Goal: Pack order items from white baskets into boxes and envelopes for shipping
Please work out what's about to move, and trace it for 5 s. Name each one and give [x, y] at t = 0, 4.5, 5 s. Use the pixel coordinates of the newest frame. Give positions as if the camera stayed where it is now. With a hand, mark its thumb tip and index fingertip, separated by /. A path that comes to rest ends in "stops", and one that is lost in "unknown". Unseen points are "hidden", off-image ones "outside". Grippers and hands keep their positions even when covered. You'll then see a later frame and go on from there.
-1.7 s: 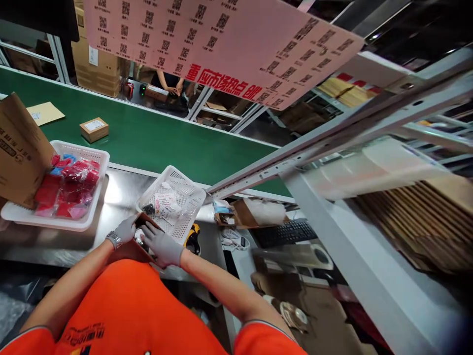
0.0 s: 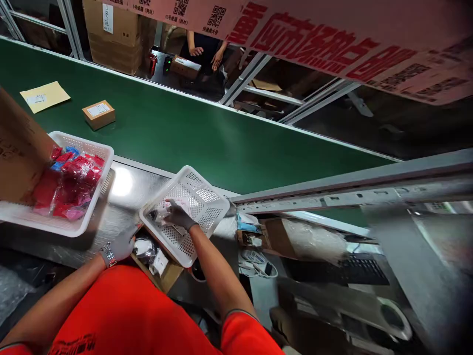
small brown cardboard box: [157, 262] [137, 263] [138, 262]
clear plastic packet with white label and dark item: [161, 213] [132, 258] [132, 255]
left hand: [133, 239]/[142, 225] [128, 246]/[129, 239] [125, 245]/[129, 239]
right hand: [166, 207]/[169, 202] [150, 261]/[145, 253] [144, 254]/[141, 246]

